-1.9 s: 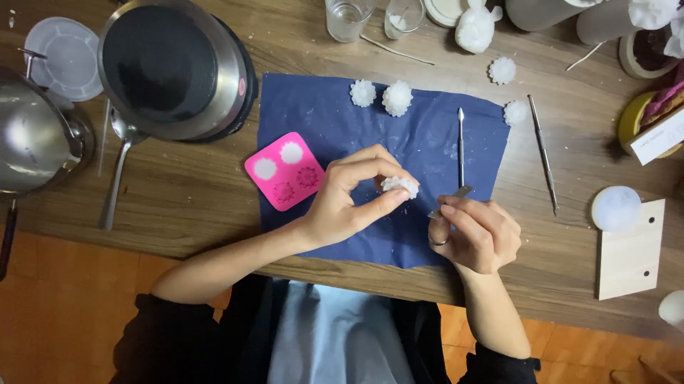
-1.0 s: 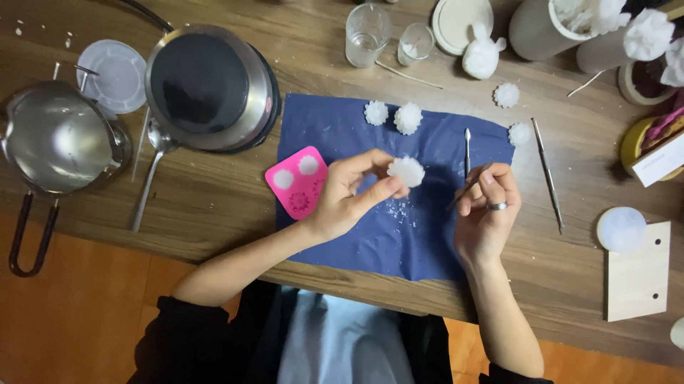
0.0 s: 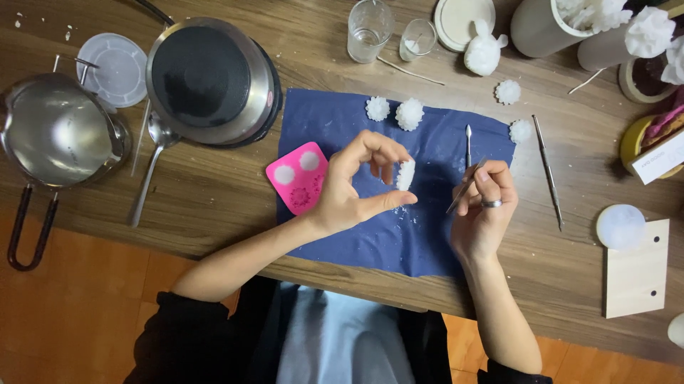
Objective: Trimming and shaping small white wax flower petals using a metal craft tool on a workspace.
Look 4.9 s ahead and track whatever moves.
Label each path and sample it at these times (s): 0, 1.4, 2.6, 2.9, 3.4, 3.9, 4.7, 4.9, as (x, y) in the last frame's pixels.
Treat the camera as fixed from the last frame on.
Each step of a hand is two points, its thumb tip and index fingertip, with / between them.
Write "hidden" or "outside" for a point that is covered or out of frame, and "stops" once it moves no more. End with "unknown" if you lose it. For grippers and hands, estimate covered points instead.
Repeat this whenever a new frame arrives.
white wax flower: (405, 175) (410, 186) (412, 193) (414, 194) (417, 196) (422, 202) (413, 179) (412, 178)
flat metal craft blade: (458, 197) (430, 207) (430, 208) (431, 209) (436, 206) (439, 202) (434, 197) (435, 196)
left hand: (418, 198)/(397, 166) (422, 205)/(420, 169) (422, 212)/(419, 179) (427, 215)/(425, 181) (431, 218)/(435, 183) (433, 224)/(438, 187) (421, 195)/(428, 163) (423, 196)/(427, 161)
right hand: (480, 170)/(477, 174) (433, 197)/(436, 203) (432, 203)/(435, 208) (432, 206)/(436, 209) (437, 205)/(436, 210) (436, 206)/(431, 207) (443, 195)/(437, 194) (441, 196)/(435, 189)

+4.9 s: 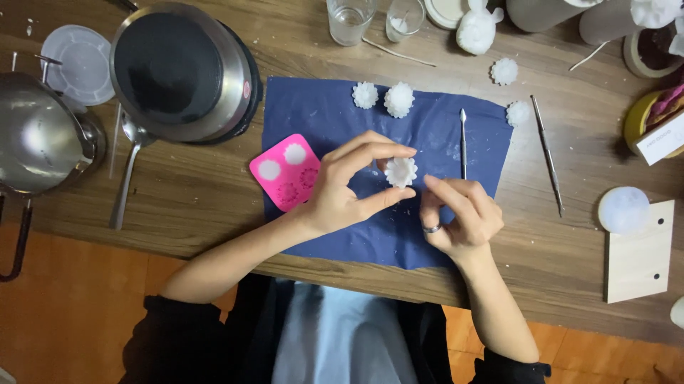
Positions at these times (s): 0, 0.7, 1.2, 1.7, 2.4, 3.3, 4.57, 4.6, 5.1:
flat metal craft blade: (427, 187) (431, 183) (424, 179) (421, 180) (416, 179) (411, 189) (429, 190) stops
left hand: (413, 189)/(416, 152) (411, 187)/(417, 168) (404, 179)/(411, 162) (405, 178)/(412, 164) (404, 179)/(410, 165) (409, 179)/(413, 157) (406, 180)/(398, 135) stops
right hand: (433, 187)/(426, 180) (432, 183)/(438, 182) (427, 178)/(431, 176) (426, 179)/(428, 176) (419, 179)/(422, 177) (407, 194)/(419, 188) (427, 190)/(432, 188) stops

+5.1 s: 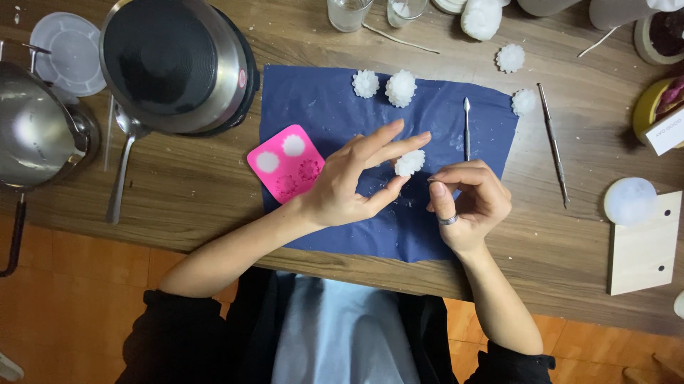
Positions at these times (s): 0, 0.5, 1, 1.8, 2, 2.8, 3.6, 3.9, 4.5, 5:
white wax flower: (409, 163) (405, 161) (383, 161) (351, 92) (352, 93) (433, 116) (437, 99) (437, 99) hidden hidden
flat metal craft blade: (432, 179) (432, 178) (440, 173) (418, 153) (420, 143) (426, 168) stops
white wax flower: (401, 86) (401, 86) (401, 86) (401, 86) (401, 86) (401, 86) (403, 80) (422, 81) (428, 87) (426, 87)
left hand: (407, 172)/(403, 124) (405, 165)/(421, 142) (400, 168)/(377, 152) (356, 88)/(362, 70) (363, 89)/(372, 75) (404, 116)/(417, 84) (405, 103)/(414, 77) (423, 102)/(437, 77) (428, 111)/(448, 69) (406, 137)/(414, 123)
right hand: (432, 179)/(437, 175) (433, 177)/(439, 175) (444, 173)/(448, 169) (426, 157)/(423, 160) (423, 155)/(422, 148) (426, 134)/(439, 106) (437, 114)/(451, 86) (481, 130)/(489, 117) (512, 125)/(548, 102) (510, 109)/(531, 98)

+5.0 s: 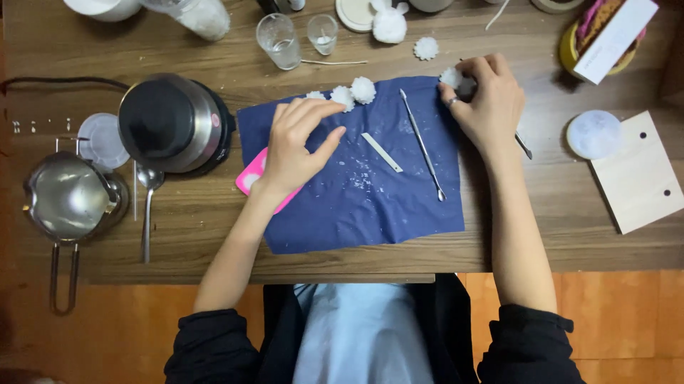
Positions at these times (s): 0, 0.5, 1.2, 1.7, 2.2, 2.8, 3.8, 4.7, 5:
flat metal craft blade: (382, 153) (375, 152) (367, 151) (371, 134) (393, 150) (387, 164) stops
white wax flower: (451, 78) (353, 136) (324, 125) (326, 129) (339, 147) (342, 155) (343, 160) stops
left hand: (343, 125)/(344, 112) (355, 145)/(360, 118) (331, 124)/(338, 119) (333, 131)/(335, 120) (343, 151)/(345, 129) (346, 161)/(341, 141) (349, 161)/(346, 148) (353, 167)/(348, 156) (353, 168)/(348, 157)
right hand: (444, 87)/(459, 73) (357, 149)/(349, 124) (376, 161)/(375, 153) (376, 141)/(377, 132) (391, 141)/(394, 137) (385, 158)/(389, 160) (383, 162)/(384, 166) stops

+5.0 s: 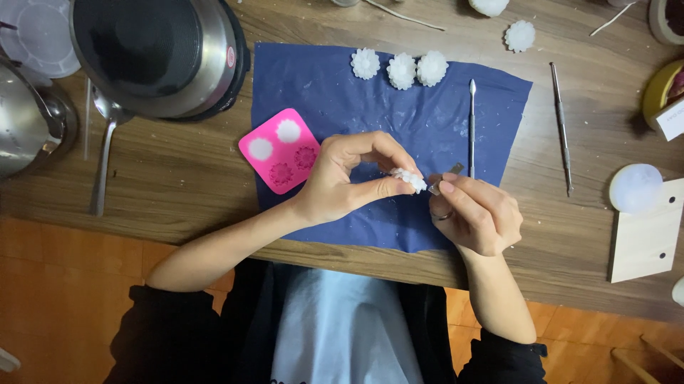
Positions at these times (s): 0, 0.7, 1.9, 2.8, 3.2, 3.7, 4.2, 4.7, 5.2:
flat metal craft blade: (446, 178) (444, 178) (432, 186) (430, 189) (429, 185) (428, 180) (425, 178) (421, 190) (421, 186)
left hand: (416, 187)/(415, 172) (416, 194)/(418, 178) (416, 186)/(427, 169) (416, 185)/(429, 168) (415, 180)/(425, 165) (413, 176)/(423, 162) (413, 173)/(420, 160) (410, 172)/(418, 159) (409, 172)/(415, 155)
right hand: (440, 178)/(439, 182) (437, 180)/(433, 187) (433, 179)/(433, 177) (428, 180)/(428, 180) (427, 177)/(427, 179) (427, 173)/(425, 175) (424, 172)/(422, 174) (421, 187)/(420, 188) (423, 191)/(430, 180)

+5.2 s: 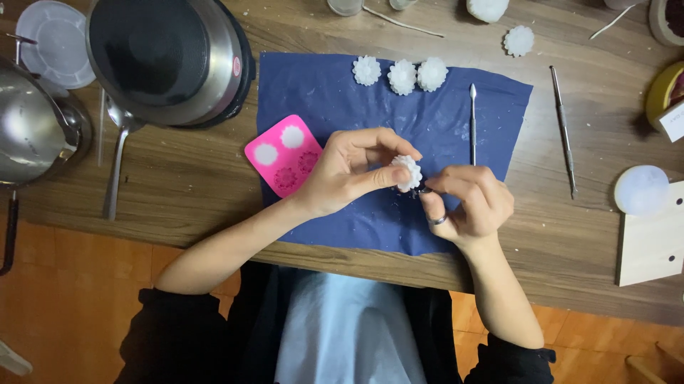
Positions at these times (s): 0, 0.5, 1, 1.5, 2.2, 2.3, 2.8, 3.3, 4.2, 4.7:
flat metal craft blade: (423, 189) (441, 179) (431, 186) (431, 187) (427, 189) (427, 189) (436, 190) (429, 186) stops
white wax flower: (406, 173) (414, 180) stops
left hand: (410, 175)/(416, 158) (415, 177)/(430, 170) (416, 177)/(432, 172) (415, 179)/(431, 171) (414, 179)/(431, 171) (415, 179)/(429, 170) (412, 176)/(426, 161) stops
right hand: (425, 193)/(432, 183) (440, 186)/(438, 180) (430, 184)/(433, 181) (431, 185)/(433, 184) (424, 187)/(426, 186) (423, 187)/(424, 185) (433, 193)/(436, 182) (427, 184)/(428, 179) (426, 185)/(427, 180) (421, 187)/(420, 185)

